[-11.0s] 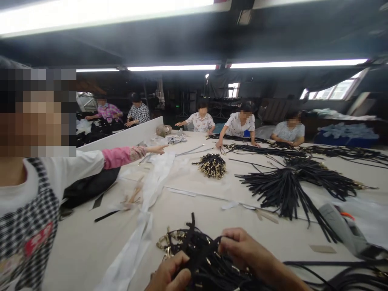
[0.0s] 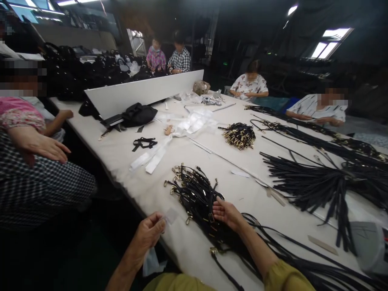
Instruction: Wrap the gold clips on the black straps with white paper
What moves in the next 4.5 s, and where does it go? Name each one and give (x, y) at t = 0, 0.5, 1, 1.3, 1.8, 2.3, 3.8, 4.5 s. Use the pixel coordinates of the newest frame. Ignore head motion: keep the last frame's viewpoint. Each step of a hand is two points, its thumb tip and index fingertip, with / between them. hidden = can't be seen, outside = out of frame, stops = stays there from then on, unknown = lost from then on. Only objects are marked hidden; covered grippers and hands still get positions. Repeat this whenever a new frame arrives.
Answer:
white paper strip: (155, 247) (140, 240) (118, 238) (126, 230) (138, 218) (142, 212) (147, 212) (157, 225)
black strap with gold clip: (217, 198) (207, 183) (195, 187) (160, 217) (150, 211) (165, 204) (170, 216) (174, 229)
left hand: (165, 219)/(163, 224) (147, 224)/(148, 227) (121, 218)/(133, 227) (126, 209)/(139, 229) (138, 205)/(147, 216) (141, 200)/(153, 202) (150, 201)/(158, 213) (159, 223)/(167, 228)
right hand: (216, 197)/(214, 206) (206, 185)/(209, 189) (192, 189)/(193, 191) (162, 221)/(164, 224) (151, 218)/(152, 219) (164, 206)/(163, 219) (166, 220)/(167, 229) (180, 233)/(181, 247)

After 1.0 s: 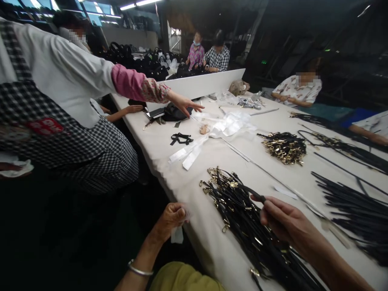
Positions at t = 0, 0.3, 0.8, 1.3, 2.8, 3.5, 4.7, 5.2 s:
white paper strip: (179, 228) (188, 223) (198, 215) (201, 209) (203, 211) (213, 227) (226, 234) (227, 242)
black strap with gold clip: (262, 200) (247, 228) (232, 217) (245, 213) (236, 224) (239, 239) (236, 240) (239, 253)
left hand: (183, 210)/(188, 220) (189, 203)/(196, 225) (200, 203)/(203, 215) (203, 198)/(208, 202) (208, 201)/(211, 213) (219, 226)/(221, 232) (225, 235)/(226, 241) (231, 253)/(232, 248)
right hand: (264, 202)/(253, 202) (266, 238)/(246, 235) (244, 228)/(229, 225) (253, 218)/(240, 229) (245, 231)/(236, 238) (254, 248)/(256, 264) (246, 249)/(238, 248) (238, 249)/(229, 230)

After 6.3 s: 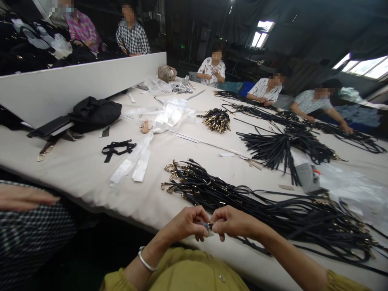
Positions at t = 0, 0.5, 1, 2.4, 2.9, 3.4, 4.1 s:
white paper strip: (207, 230) (205, 223) (207, 219) hidden hidden hidden hidden
black strap with gold clip: (212, 226) (210, 222) (213, 219) (354, 248) hidden hidden hidden
left hand: (210, 238)/(207, 225) (201, 223)/(201, 225) (209, 218)/(203, 228) unknown
right hand: (214, 232)/(211, 232) (214, 224)/(216, 229) (210, 221)/(213, 230) outside/(376, 242) unknown

